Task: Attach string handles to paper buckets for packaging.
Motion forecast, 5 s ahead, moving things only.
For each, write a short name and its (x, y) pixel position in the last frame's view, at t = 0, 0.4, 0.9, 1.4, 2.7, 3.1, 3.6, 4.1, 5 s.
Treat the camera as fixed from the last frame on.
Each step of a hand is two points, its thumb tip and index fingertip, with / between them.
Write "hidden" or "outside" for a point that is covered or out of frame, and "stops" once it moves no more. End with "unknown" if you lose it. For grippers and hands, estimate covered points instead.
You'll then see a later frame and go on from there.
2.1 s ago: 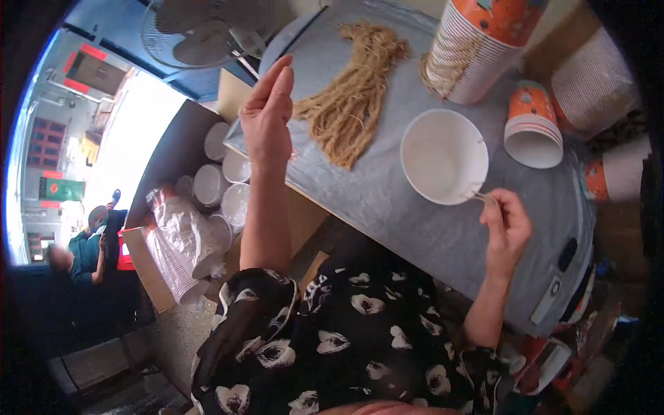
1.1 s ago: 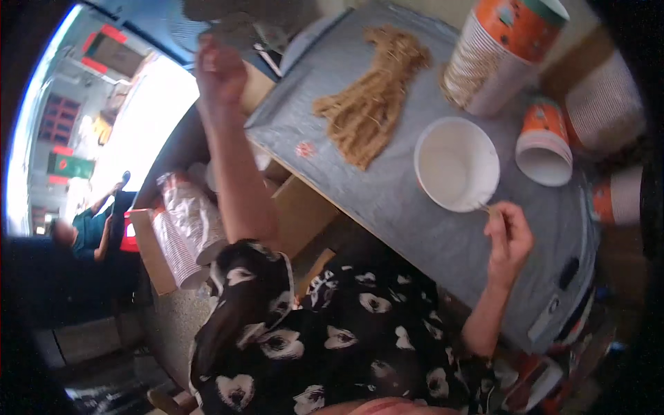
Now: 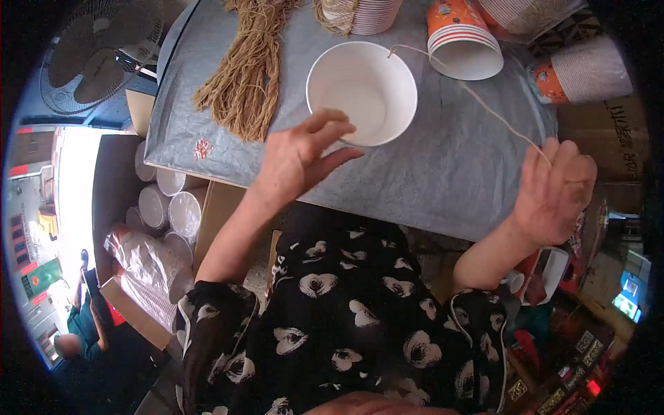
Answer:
orange paper bucket with white interior: (361, 93) (351, 108) (351, 122) (355, 125) (352, 106) (354, 108) (351, 107) (355, 101) (338, 111)
piece of tan twine: (479, 101) (372, 92) (358, 118) (354, 124) (350, 111) (353, 110) (345, 120) (362, 122) (350, 131)
left hand: (352, 150)/(347, 131) (328, 166)/(332, 157) (326, 183)/(330, 174) (328, 186)/(331, 176) (348, 166)/(356, 157) (349, 167)/(359, 158) (366, 165)/(368, 157) (357, 148)/(361, 131) (331, 128)/(328, 83)
right hand: (565, 192)/(565, 155) (375, 137)/(376, 135) (359, 162)/(362, 160) (354, 167)/(359, 166) (374, 164)/(366, 166) (371, 165)/(363, 167) (391, 157)/(392, 150) (390, 154)/(389, 154) (366, 126)/(371, 128)

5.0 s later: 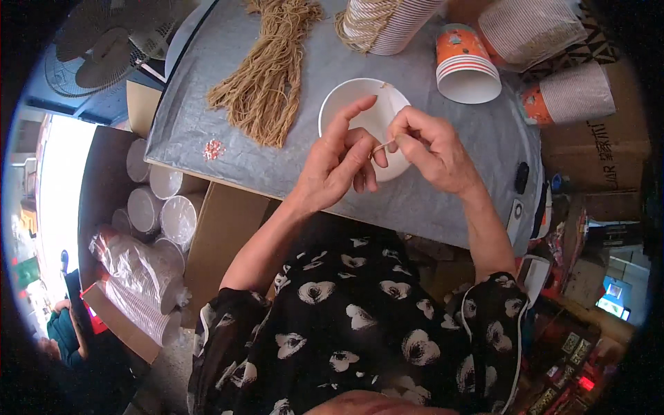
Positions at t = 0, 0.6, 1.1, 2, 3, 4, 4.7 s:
orange paper bucket with white interior: (367, 124) (388, 112) (389, 117) (392, 133) stops
piece of tan twine: (385, 143) (410, 130) (404, 127) (393, 120) (386, 119) (380, 127) (385, 131)
left hand: (371, 139)/(366, 98) (399, 116)/(407, 135) (394, 125)/(400, 138) (380, 134)/(377, 130) (375, 125)/(370, 123) (373, 129)/(373, 119) (379, 134)/(378, 131)
right hand: (401, 141)/(403, 143) (426, 122)/(430, 123) (417, 125)/(413, 122) (401, 111)/(398, 111) (402, 124)/(400, 118) (388, 133)/(392, 127) (391, 132)/(388, 132)

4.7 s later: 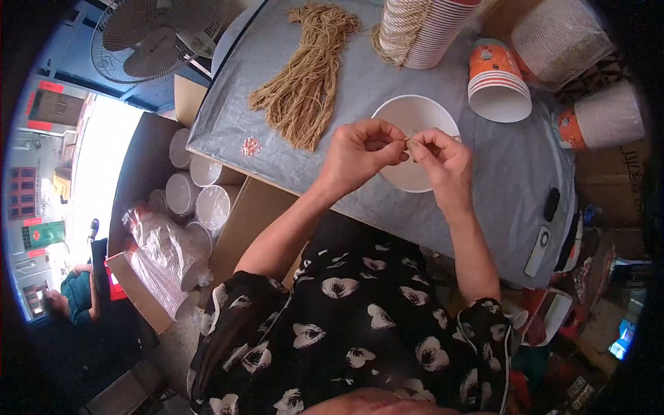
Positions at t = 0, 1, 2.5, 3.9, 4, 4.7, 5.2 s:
right hand: (413, 144)/(412, 145) (416, 143)/(411, 137) (421, 144)/(417, 146) (424, 145)/(422, 149) (425, 143)/(422, 146) (420, 142)/(418, 146) (427, 142)/(423, 144)

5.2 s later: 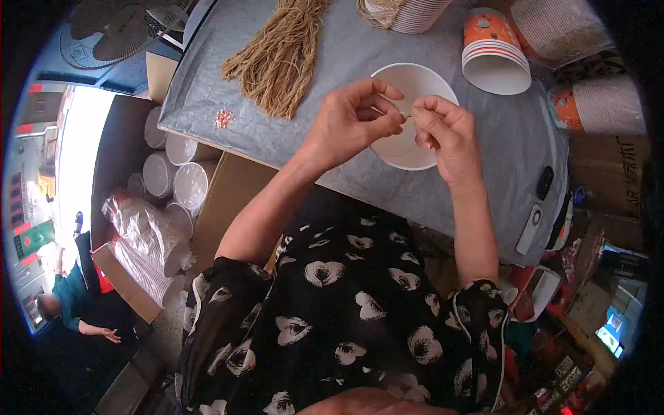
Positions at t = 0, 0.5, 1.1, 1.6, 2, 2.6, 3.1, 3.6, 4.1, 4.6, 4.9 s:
piece of tan twine: (407, 116) (407, 117) (409, 118) (408, 114) hidden hidden hidden hidden (409, 111) (414, 108) (423, 111)
left hand: (399, 122)/(395, 100) (401, 125)/(395, 104) (401, 125)/(398, 120) (402, 122)/(399, 118) (400, 120)/(398, 117) (401, 116)/(400, 113) (399, 115)/(400, 106) (399, 112)/(399, 113) (401, 117)/(405, 116) (410, 113)/(410, 115) (407, 121)/(402, 121)
right hand: (417, 108)/(413, 111) (410, 113)/(408, 116) (418, 108)/(413, 113) (414, 112)/(409, 115) (418, 109)/(414, 116) (416, 104)/(411, 112) (417, 105)/(409, 112) (418, 108)/(412, 111) (420, 102)/(413, 104) (426, 100)/(422, 101) (442, 111)/(440, 109)

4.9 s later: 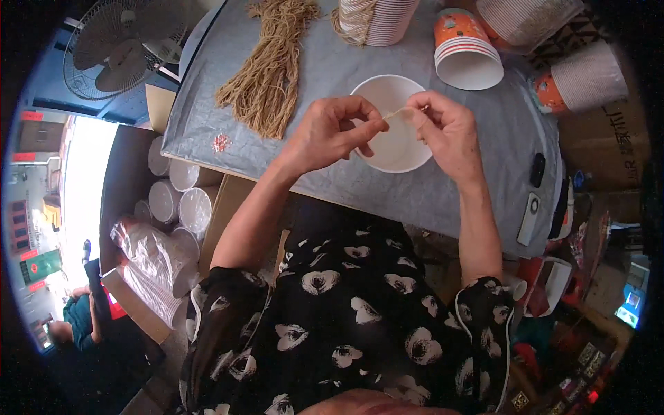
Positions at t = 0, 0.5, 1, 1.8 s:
orange paper bucket with white interior: (394, 123) (405, 119) (455, 100) hidden
piece of tan twine: (394, 114) (434, 86) (405, 105) outside
left hand: (379, 125)/(377, 126) (381, 156)/(381, 148) (388, 93)/(400, 98) unknown
right hand: (411, 111)/(411, 109) (453, 64)/(449, 61) (504, 143)/(496, 97) unknown

